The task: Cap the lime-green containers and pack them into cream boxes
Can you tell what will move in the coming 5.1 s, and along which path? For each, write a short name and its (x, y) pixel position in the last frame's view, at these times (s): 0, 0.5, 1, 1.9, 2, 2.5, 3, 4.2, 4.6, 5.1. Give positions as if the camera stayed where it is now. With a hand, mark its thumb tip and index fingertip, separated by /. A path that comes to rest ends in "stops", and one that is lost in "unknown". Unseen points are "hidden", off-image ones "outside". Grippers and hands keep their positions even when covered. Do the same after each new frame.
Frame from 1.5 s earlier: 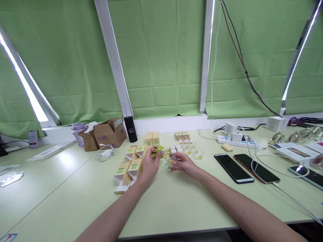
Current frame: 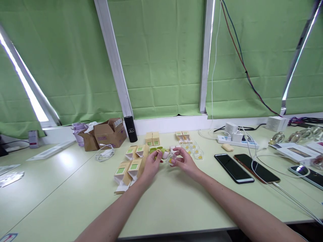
lime-green container: (161, 154) (164, 157) (164, 156) (166, 158) (166, 158) (168, 158) (169, 157) (170, 155) stops
left hand: (163, 151)/(164, 157) (166, 152)/(165, 159) (167, 153)/(167, 158) (168, 155)/(167, 161) (168, 156)/(167, 161) (169, 157)/(169, 159) (167, 156)/(166, 152) (171, 163)/(168, 155) stops
right hand: (171, 160)/(174, 151) (171, 160)/(173, 152) (173, 158)/(172, 153) (171, 163)/(171, 155) (171, 163)/(171, 155) (170, 166)/(171, 155) (171, 162)/(172, 152) (171, 159)/(172, 153) (172, 157)/(172, 151) (177, 153)/(176, 149)

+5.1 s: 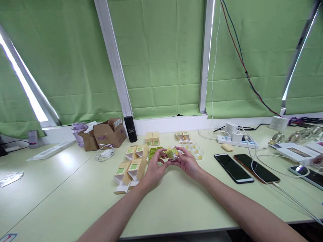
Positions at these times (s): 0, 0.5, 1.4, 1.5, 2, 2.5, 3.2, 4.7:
lime-green container: (171, 153) (177, 149) (172, 153) (172, 154) (171, 156) (169, 158) (166, 159) (169, 167)
clear cap with yellow sticker: (174, 155) (177, 154) (174, 155) (173, 156) (172, 159) (172, 160) (170, 160) (171, 173)
right hand: (177, 153)/(176, 149) (181, 150)/(180, 147) (178, 154)/(179, 147) (177, 155)/(178, 147) (174, 162)/(176, 148) (175, 165)/(176, 149) (186, 144)/(184, 141) (176, 140)/(174, 135)

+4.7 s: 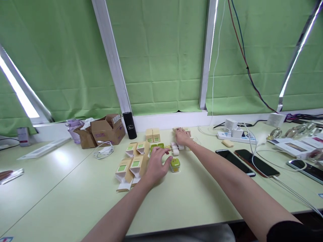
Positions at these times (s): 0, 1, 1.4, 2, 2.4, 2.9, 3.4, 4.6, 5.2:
cream box with green label: (178, 133) (161, 140) (161, 142) (174, 159) (174, 159) (174, 160) (171, 156) (165, 143) (169, 146)
left hand: (171, 157)/(172, 152) (162, 146)/(163, 146) (167, 151)/(160, 142) (165, 157)/(169, 154) (165, 156)/(169, 156) (166, 156)/(168, 157) (170, 157)/(167, 149) (164, 148)/(159, 139) (166, 149)/(160, 143)
right hand: (177, 136)/(175, 132) (176, 165)/(166, 153) (181, 155)/(179, 145) (183, 153)/(181, 143) (183, 153)/(180, 145) (182, 154)/(179, 146) (182, 154)/(178, 145) (180, 156)/(176, 147) (178, 160)/(174, 146)

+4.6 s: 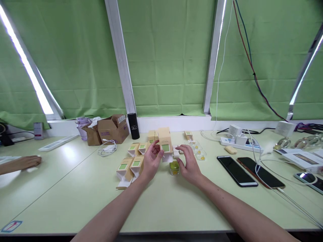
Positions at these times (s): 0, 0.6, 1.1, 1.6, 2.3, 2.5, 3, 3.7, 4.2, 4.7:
cream box with green label: (165, 145) (168, 148) (170, 149) (171, 150) (171, 151) (170, 151) (170, 151) (171, 151) (172, 151) (174, 151)
left hand: (164, 150)/(160, 140) (165, 150)/(161, 145) (167, 151)/(163, 146) (166, 154)/(163, 143) (169, 157)/(168, 147) (169, 156)/(168, 148) (169, 156)/(168, 148) (170, 156)/(169, 149) (171, 159)/(170, 147) (178, 171)/(171, 144)

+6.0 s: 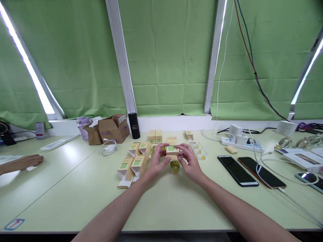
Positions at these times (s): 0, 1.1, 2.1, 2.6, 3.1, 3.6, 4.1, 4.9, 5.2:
lime-green container: (175, 165) (175, 165) (175, 165) (175, 165) (175, 165) (175, 165) (175, 165) (176, 162) (180, 158)
clear cap with yellow sticker: (175, 171) (175, 171) (175, 171) (175, 171) (175, 171) (175, 171) (175, 171) (176, 167) (180, 164)
cream box with green label: (172, 148) (170, 148) (170, 148) (170, 148) (170, 148) (171, 142) (165, 144) (165, 151) (170, 158)
left hand: (171, 157)/(169, 146) (169, 156)/(167, 147) (170, 154)/(167, 148) (170, 154)/(167, 148) (169, 154)/(167, 148) (169, 154)/(166, 143) (166, 151)/(162, 143) (167, 157)/(162, 148) (168, 164)/(167, 153)
right hand: (179, 157)/(175, 148) (176, 158)/(173, 149) (176, 156)/(173, 150) (177, 155)/(173, 150) (177, 155)/(173, 150) (175, 157)/(171, 152) (174, 164)/(166, 154) (179, 168)/(175, 159) (183, 164)/(180, 157)

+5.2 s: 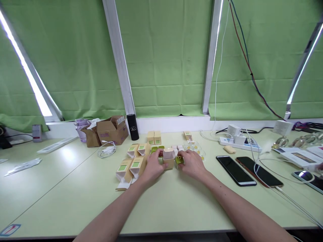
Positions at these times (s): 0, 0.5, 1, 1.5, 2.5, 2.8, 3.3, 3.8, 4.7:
lime-green container: (179, 159) (179, 159) (180, 159) (180, 159) (179, 147) (176, 150) (175, 153) (172, 159) (171, 162)
clear cap with yellow sticker: (179, 165) (179, 165) (179, 165) (179, 165) (175, 149) (173, 152) (172, 155) (171, 163) hidden
cream box with green label: (169, 159) (169, 161) (169, 162) (168, 163) (171, 165) (172, 166) stops
left hand: (167, 165)/(166, 154) (167, 159)/(165, 152) (167, 158)/(171, 157) (164, 153)/(167, 150) (163, 161)/(167, 148) stops
right hand: (182, 165)/(179, 158) (182, 165)/(180, 159) (182, 165)/(180, 159) (183, 165)/(179, 159) (180, 153)/(179, 144) (177, 156)/(176, 147) (176, 158)/(175, 150) (174, 164)/(173, 157) (174, 159)/(172, 161)

